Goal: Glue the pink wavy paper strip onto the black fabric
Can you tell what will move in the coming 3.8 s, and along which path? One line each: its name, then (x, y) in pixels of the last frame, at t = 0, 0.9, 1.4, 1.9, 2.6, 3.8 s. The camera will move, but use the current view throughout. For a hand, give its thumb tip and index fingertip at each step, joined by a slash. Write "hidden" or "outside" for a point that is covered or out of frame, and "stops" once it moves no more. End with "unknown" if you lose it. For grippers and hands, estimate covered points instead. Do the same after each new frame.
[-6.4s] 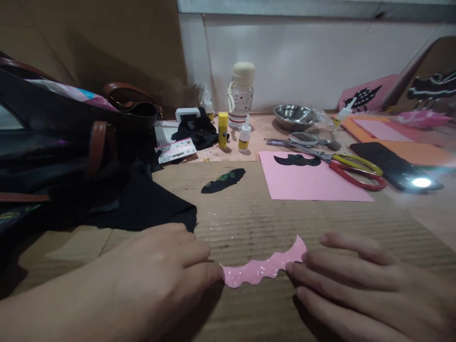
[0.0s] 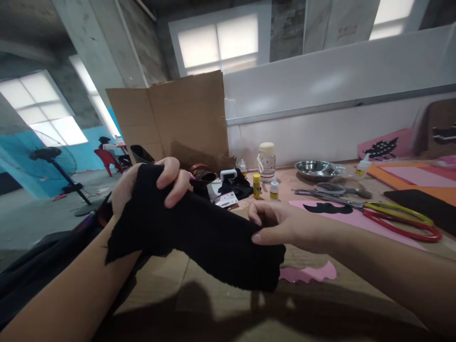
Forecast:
large black fabric piece with glitter print: (199, 233) (220, 247) (210, 204) (230, 224) (242, 242) (231, 235)
left hand: (159, 160)/(155, 188) (237, 231)/(240, 199) (208, 188)/(209, 189) (210, 220)/(222, 217) (237, 209)/(238, 207) (225, 187)/(223, 194)
right hand: (251, 245)/(259, 229) (254, 203)/(231, 194) (254, 195)/(245, 192) (240, 223)/(238, 238) (249, 237)/(235, 224) (240, 218)/(234, 184)

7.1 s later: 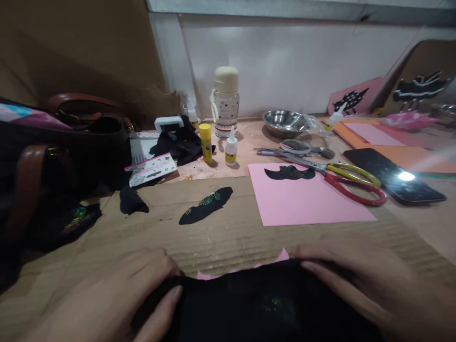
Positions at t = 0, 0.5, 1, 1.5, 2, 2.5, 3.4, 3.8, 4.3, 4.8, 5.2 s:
large black fabric piece with glitter print: (267, 306) (260, 302) (253, 319) (267, 327) outside outside hidden outside stops
right hand: (308, 266)/(284, 261) (298, 244)/(286, 239) outside/(244, 309) outside/(284, 265) (346, 215)/(336, 185) (432, 238)/(386, 223) outside outside/(216, 288) outside/(242, 284) (302, 319)/(290, 255) (304, 315)/(290, 255)

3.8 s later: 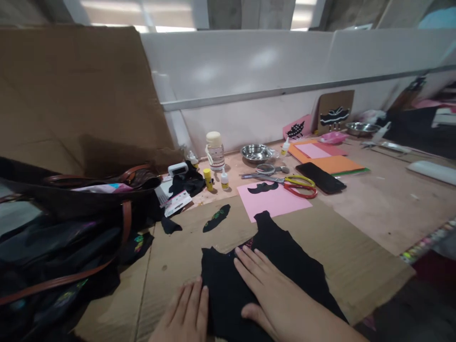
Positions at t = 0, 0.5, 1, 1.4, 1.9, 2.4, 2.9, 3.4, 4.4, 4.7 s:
left hand: (215, 322)/(222, 280) (259, 335)/(248, 259) outside/(229, 273) (246, 306)/(244, 262) (247, 303)/(243, 265) (223, 287)/(227, 271) (245, 286)/(248, 265) (241, 287)/(244, 267) stops
right hand: (244, 308)/(232, 263) (263, 290)/(245, 255) (279, 265)/(270, 236) (280, 264)/(270, 236) (281, 266)/(270, 236) (281, 264)/(271, 238) (282, 266)/(272, 239) (276, 272)/(269, 235) (275, 259)/(272, 231) (260, 286)/(247, 246)

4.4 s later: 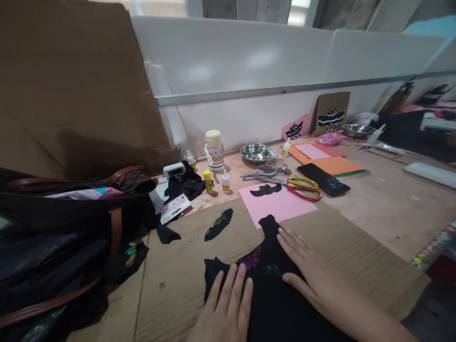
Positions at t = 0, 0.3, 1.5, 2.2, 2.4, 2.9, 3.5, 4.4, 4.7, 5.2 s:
left hand: (248, 308)/(251, 281) (250, 307)/(250, 281) (226, 303)/(226, 277) (246, 307)/(254, 278) (246, 305)/(254, 277) (234, 299)/(239, 278) (247, 298)/(252, 276) (246, 299)/(250, 276) (246, 297)/(251, 276) (242, 295)/(248, 274)
right hand: (283, 270)/(278, 238) (271, 304)/(257, 260) (275, 280)/(268, 247) (276, 280)/(267, 247) (276, 280)/(268, 246) (277, 279)/(267, 246) (277, 279)/(267, 247) (261, 296)/(236, 279) (272, 298)/(257, 267) (280, 276)/(272, 243)

